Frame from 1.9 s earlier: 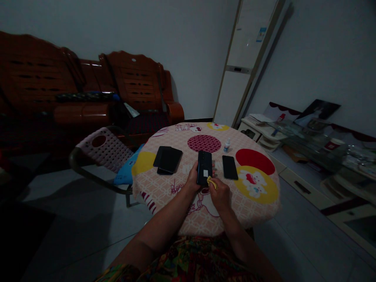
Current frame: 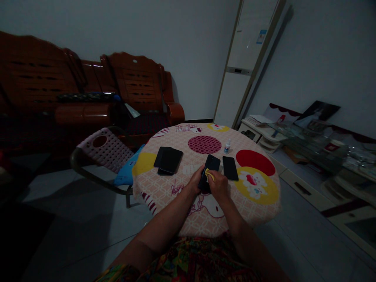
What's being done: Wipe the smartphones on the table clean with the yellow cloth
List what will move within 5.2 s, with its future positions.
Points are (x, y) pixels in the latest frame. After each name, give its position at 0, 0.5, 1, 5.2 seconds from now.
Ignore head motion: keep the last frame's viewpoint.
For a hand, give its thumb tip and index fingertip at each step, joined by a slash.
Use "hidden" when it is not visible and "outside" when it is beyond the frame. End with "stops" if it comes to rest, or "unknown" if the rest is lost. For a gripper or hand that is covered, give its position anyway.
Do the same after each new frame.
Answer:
small yellow cloth: (209, 174) (204, 180) (209, 184) (229, 175)
right hand: (209, 175)/(205, 173) (205, 180)/(200, 178) (209, 185)/(205, 181) (230, 171)/(225, 168)

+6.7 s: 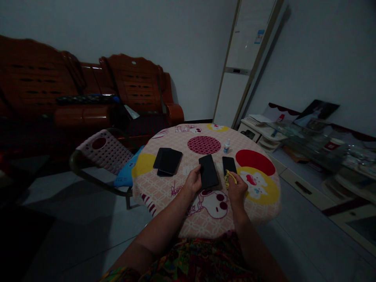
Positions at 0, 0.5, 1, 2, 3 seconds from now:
black smartphone with white sticker on back: (209, 172) (209, 174) (208, 178) (209, 180) (210, 177)
small yellow cloth: (229, 178) (228, 178) (221, 171) (214, 161) (204, 184)
left hand: (202, 166)/(209, 164) (203, 164)/(214, 165) (207, 167)/(217, 173) (210, 167)/(217, 174) (212, 167)/(216, 173)
right hand: (231, 177)/(228, 172) (230, 178)/(228, 174) (224, 171)/(220, 167) (218, 162)/(213, 159) (209, 187)/(202, 184)

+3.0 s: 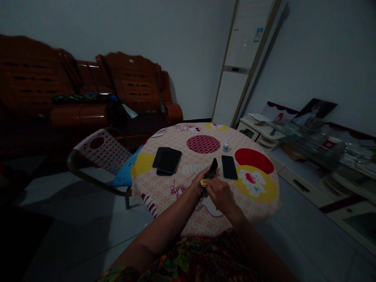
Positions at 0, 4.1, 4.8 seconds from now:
small yellow cloth: (204, 183) (221, 176) (217, 173)
left hand: (212, 166)/(216, 171) (201, 164)/(207, 164) unknown
right hand: (209, 185)/(202, 183) (225, 176)/(219, 170) (221, 177)/(214, 171)

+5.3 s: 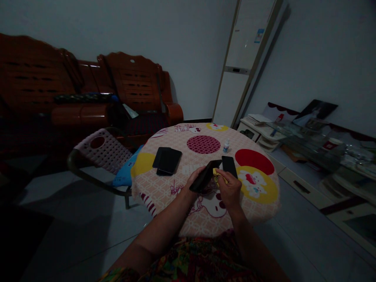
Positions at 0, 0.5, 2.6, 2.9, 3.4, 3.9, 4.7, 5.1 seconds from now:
small yellow cloth: (217, 175) (219, 178) (213, 179) (213, 179) (212, 180) (213, 179) (210, 190) (210, 189)
left hand: (204, 169)/(213, 170) (200, 163)/(211, 169) (215, 170)/(215, 165) (214, 169)/(215, 165) (214, 169)/(216, 165) (214, 170)/(215, 165) (189, 164)/(202, 163) (190, 165)/(202, 164)
right hand: (221, 177)/(215, 171) (222, 179)/(218, 172) (217, 182)/(210, 176) (217, 181)/(210, 176) (216, 183)/(209, 178) (215, 182)/(208, 176) (212, 193)/(207, 187) (212, 191)/(208, 185)

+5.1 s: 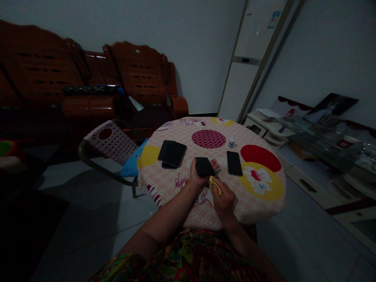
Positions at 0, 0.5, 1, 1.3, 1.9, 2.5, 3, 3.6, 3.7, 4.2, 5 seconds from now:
small yellow cloth: (214, 183) (214, 181) (206, 179) (211, 179) (206, 180) (205, 179) (204, 179) (208, 178) stops
right hand: (216, 186)/(212, 179) (216, 182)/(212, 175) (210, 184)/(205, 176) (214, 183)/(210, 175) (207, 185)/(203, 177) (207, 186)/(202, 178) (206, 185)/(202, 178) (210, 184)/(206, 177) (210, 184)/(206, 177) (211, 184)/(206, 177) (213, 184)/(208, 176)

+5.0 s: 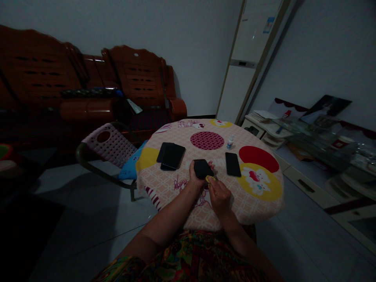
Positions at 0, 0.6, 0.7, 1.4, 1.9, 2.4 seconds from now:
small yellow cloth: (209, 179) (210, 179) (211, 179) (207, 181) (212, 187) (214, 193)
left hand: (194, 161)/(208, 160) (194, 162)/(207, 160) (194, 161)/(207, 160) (194, 161)/(208, 160) (193, 154)/(209, 154) (197, 154)/(214, 157)
right hand: (212, 185)/(207, 177) (212, 185)/(207, 177) (213, 185)/(208, 177) (211, 186)/(205, 179) (212, 186)/(208, 183) (222, 180)/(216, 187)

